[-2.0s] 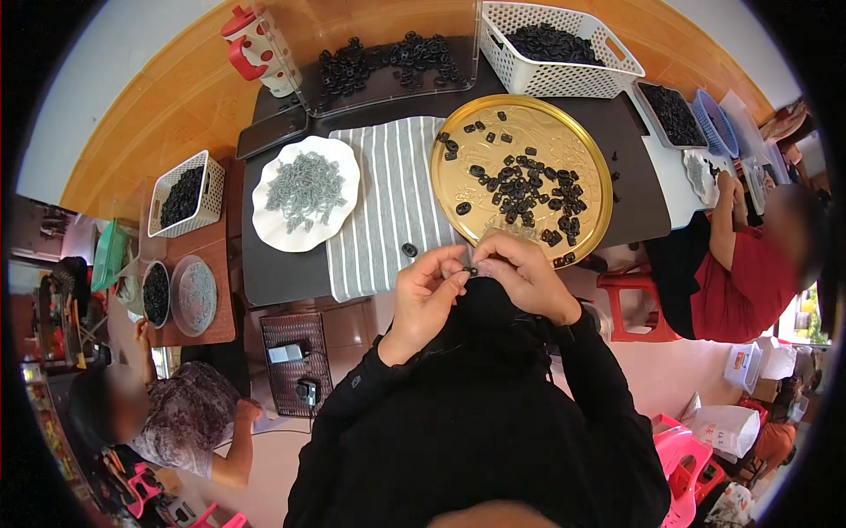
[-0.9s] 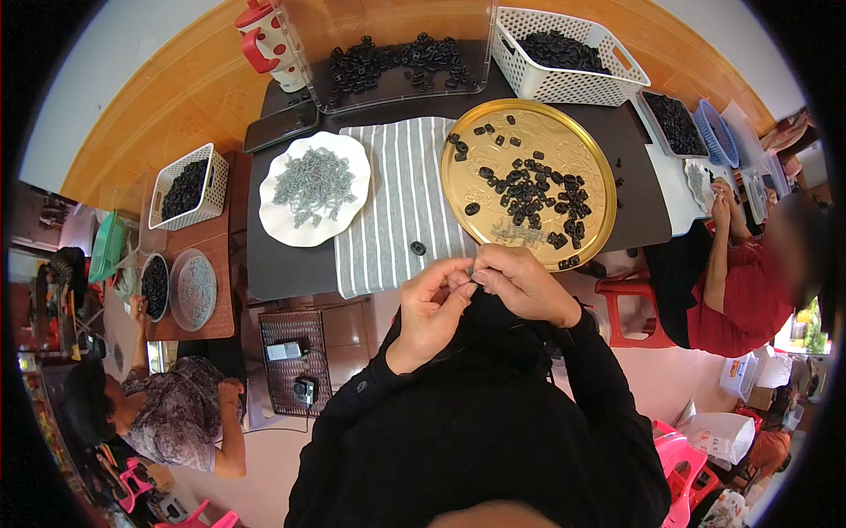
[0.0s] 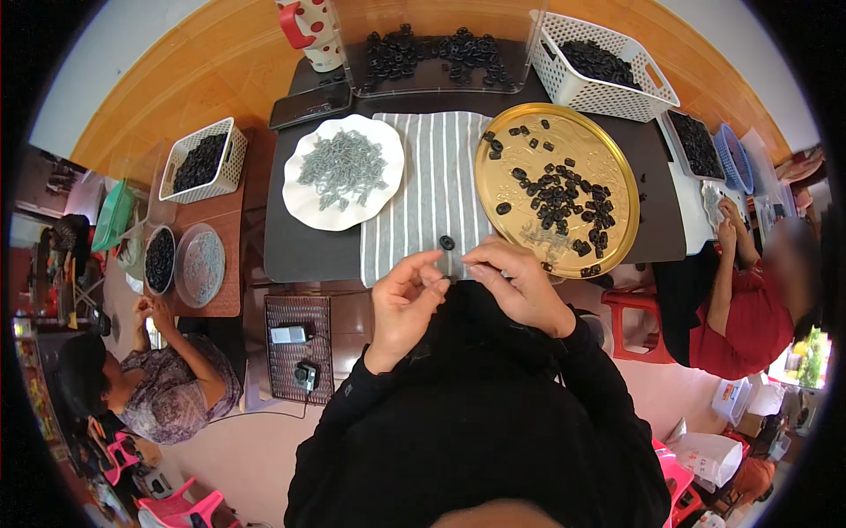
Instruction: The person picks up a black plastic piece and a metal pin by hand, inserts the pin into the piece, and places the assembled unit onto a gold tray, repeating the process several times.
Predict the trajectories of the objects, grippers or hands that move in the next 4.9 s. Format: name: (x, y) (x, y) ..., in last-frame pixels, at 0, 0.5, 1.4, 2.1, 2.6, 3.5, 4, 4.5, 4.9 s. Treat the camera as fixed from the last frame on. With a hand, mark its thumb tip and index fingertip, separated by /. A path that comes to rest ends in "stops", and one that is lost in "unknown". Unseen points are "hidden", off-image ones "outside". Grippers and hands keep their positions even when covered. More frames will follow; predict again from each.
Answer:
black oval plastic cap: (447, 243) (447, 243) (444, 242) (453, 258) (460, 269) (459, 258) (458, 252) (455, 261) (456, 262)
left hand: (441, 283)/(438, 252) (453, 290)/(453, 256) (431, 286)/(425, 253) (434, 283)/(430, 254) (440, 279)/(437, 250) (436, 280)/(431, 253) (453, 280)/(451, 241) (454, 281)/(457, 248) (453, 281)/(458, 249)
right hand: (477, 268)/(472, 260) (464, 273)/(463, 278) (466, 249)/(456, 239) (474, 266)/(463, 250) (477, 256)/(470, 246) (461, 249)/(457, 245) (470, 247)/(469, 247) (466, 255)/(466, 257) (468, 255)/(468, 257)

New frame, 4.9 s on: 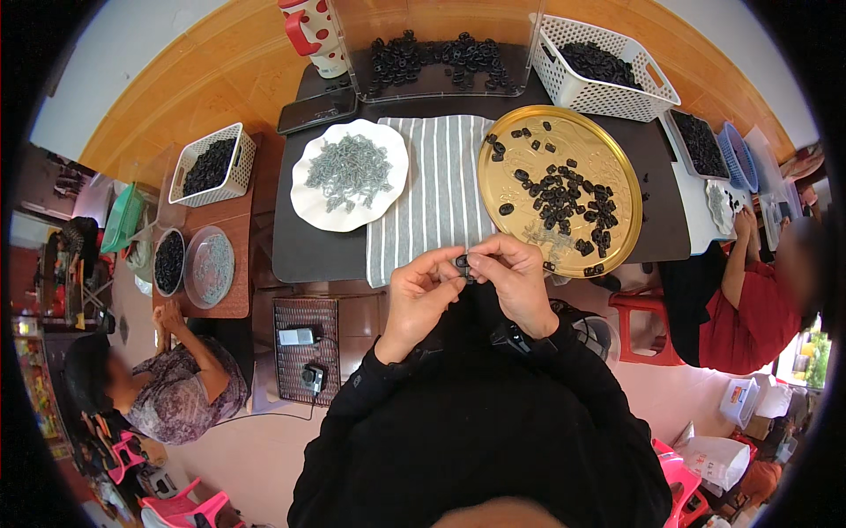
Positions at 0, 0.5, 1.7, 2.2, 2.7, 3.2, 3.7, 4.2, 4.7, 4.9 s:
black oval plastic cap: (461, 261) (461, 265) (466, 266) (472, 276) (474, 275) (478, 277) (475, 269) (476, 268) hidden hidden
left hand: (459, 280)/(463, 249) (459, 279)/(460, 253) (459, 278)/(462, 254) (466, 285)/(469, 265) (469, 286)/(472, 263) (474, 285)/(478, 265) (471, 282)/(473, 258) stops

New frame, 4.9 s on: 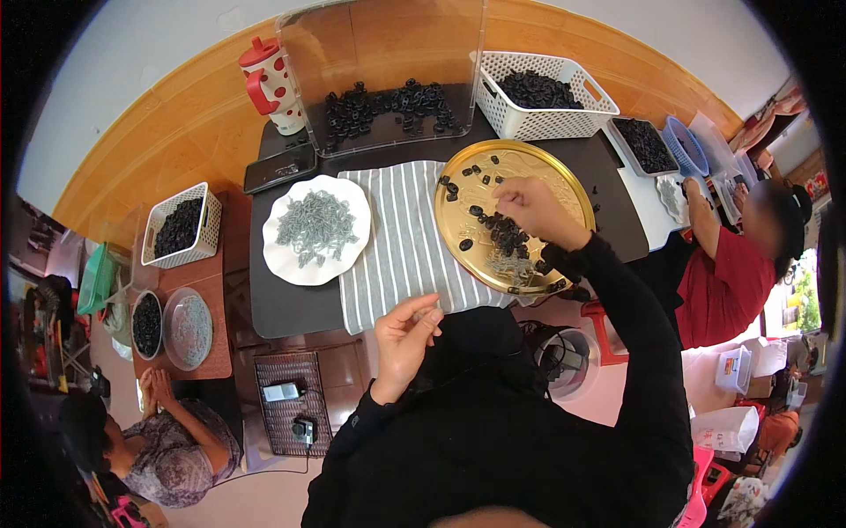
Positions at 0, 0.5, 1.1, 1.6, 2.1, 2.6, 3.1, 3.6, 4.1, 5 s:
black oval plastic cap: hidden (481, 217) (482, 294) (447, 291) (430, 277) stops
left hand: (438, 314)/(437, 295) (444, 315)/(446, 298) (478, 303)/(481, 282) (445, 295)/(446, 281) (429, 284)/(430, 267) (454, 292)/(455, 277) (466, 298)/(467, 288) (510, 306)/(509, 289) (507, 298)/(508, 288) (506, 301)/(510, 293)
right hand: (501, 202)/(498, 199) (483, 221)/(487, 212) (492, 299)/(489, 285) (550, 263)/(548, 256) (535, 272)/(531, 259) (558, 263)/(554, 252) (540, 269)/(539, 259) (554, 260)/(554, 254) (552, 268)/(552, 263) (543, 269)/(541, 263)

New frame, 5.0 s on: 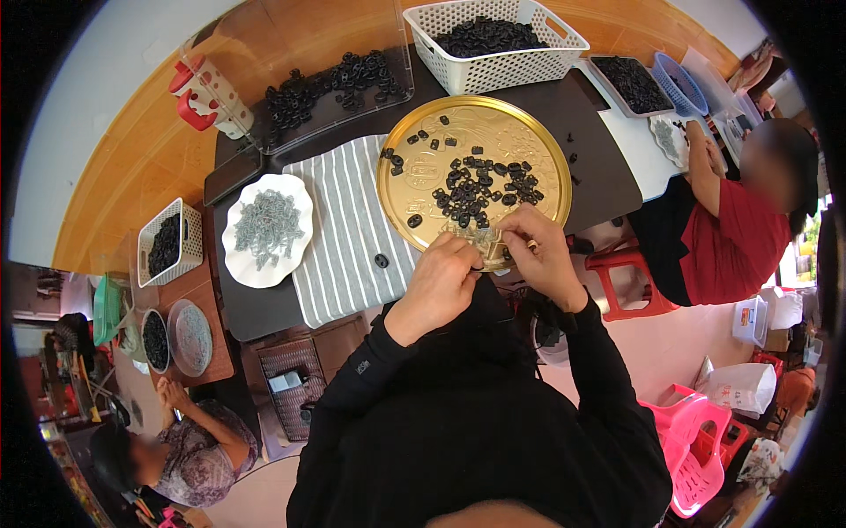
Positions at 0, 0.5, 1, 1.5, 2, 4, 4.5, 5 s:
black oval plastic cap: (381, 260) (381, 260) (381, 260) (381, 260) (381, 260) (393, 265) (393, 283) (392, 285)
small black plastic base: hidden hidden (453, 276) (440, 276) (435, 283) (393, 297) (406, 295) (406, 297)
small metal pin: (498, 234) (494, 243) (452, 270) hidden hidden hidden hidden hidden
left hand: (472, 275)/(475, 267) (467, 267)/(476, 259) (442, 281)/(448, 240) (434, 286)/(437, 249) (426, 291)/(426, 259) (385, 304)/(379, 272) (395, 301)/(391, 271) (393, 303)/(392, 274)
right hand: (510, 236)/(506, 231) (501, 247)/(500, 242) (462, 267)/(463, 265) (449, 278)/(454, 274) (452, 260)/(452, 260) (403, 264)/(401, 260) (402, 274)/(397, 274) (401, 275)/(399, 276)

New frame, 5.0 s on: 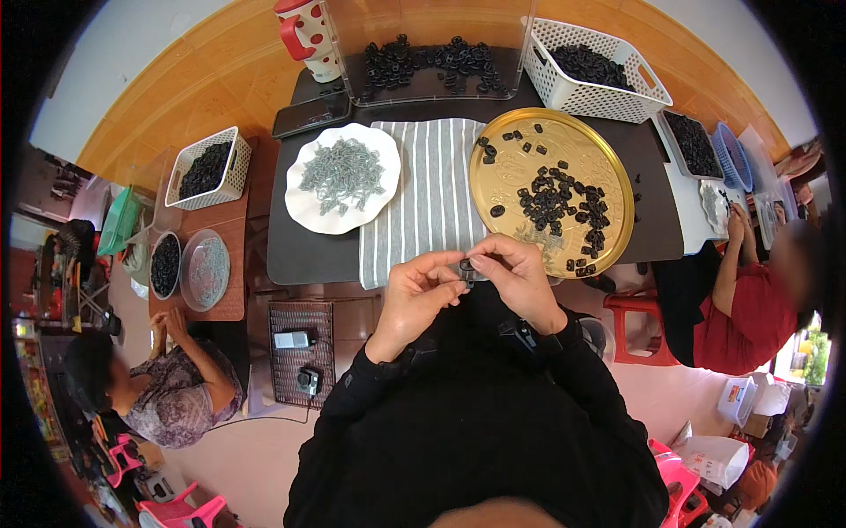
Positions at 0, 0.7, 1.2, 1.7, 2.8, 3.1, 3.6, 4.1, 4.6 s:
black oval plastic cap: (465, 265) (463, 268) (467, 269) (472, 277) (519, 251) (588, 29) hidden hidden hidden
left hand: (458, 284)/(464, 255) (455, 279)/(459, 257) (460, 281)/(463, 258) (465, 285)/(468, 267) (473, 285)/(474, 249) (459, 277)/(460, 247) (463, 282)/(467, 260) (490, 286)/(499, 275) (457, 243)/(464, 231)
right hand: (475, 258)/(471, 259) (470, 278)/(468, 264) (472, 283)/(470, 262) (475, 285)/(478, 268) (528, 268)/(523, 247) (586, 97)/(578, 93) (512, 220)/(511, 210) (503, 297)/(505, 290) (575, 245)/(577, 245)

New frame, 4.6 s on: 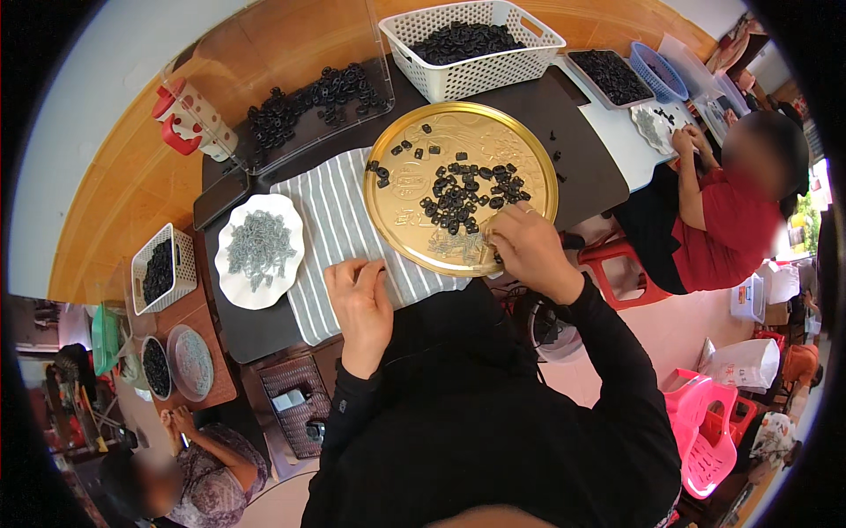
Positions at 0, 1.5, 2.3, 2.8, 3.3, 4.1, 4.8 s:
small black plastic base: hidden (506, 261) (506, 261) (501, 252) (476, 255) (440, 277) (437, 281)
small metal pin: hidden (471, 249) (470, 258) (450, 264) (448, 271) (435, 278) hidden
left hand: (379, 275)/(381, 262) (463, 259)/(463, 248) (461, 262)/(462, 253) (444, 265)/(446, 265) (440, 274)/(445, 272) (427, 284)/(432, 280) (429, 287)/(433, 279)
right hand: (498, 235)/(500, 234) (480, 259)/(469, 232) (480, 261)/(473, 238) (510, 252)/(509, 242) (481, 264)/(476, 255) (450, 278)/(440, 267) (445, 284)/(437, 272)

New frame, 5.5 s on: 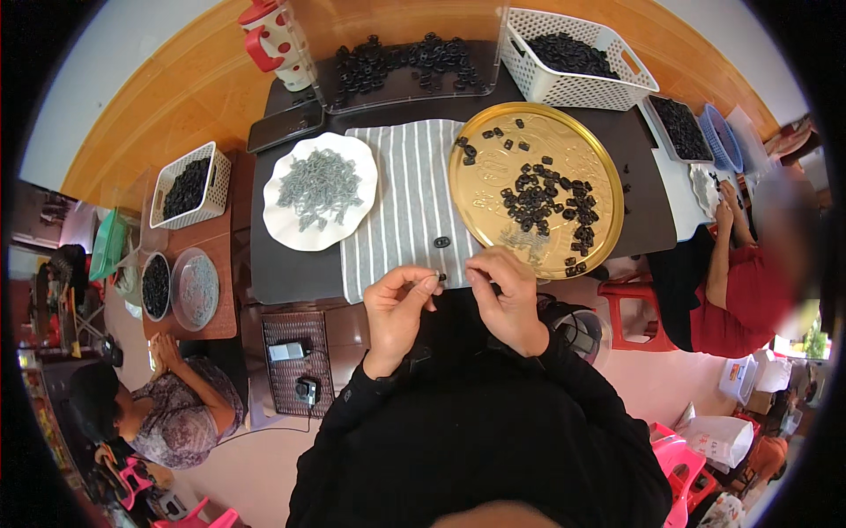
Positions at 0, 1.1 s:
black oval plastic cap: (442, 242) (446, 263)
left hand: (433, 278)/(436, 273) (432, 286)/(432, 252)
right hand: (471, 271)/(470, 264) (454, 265)/(445, 257)

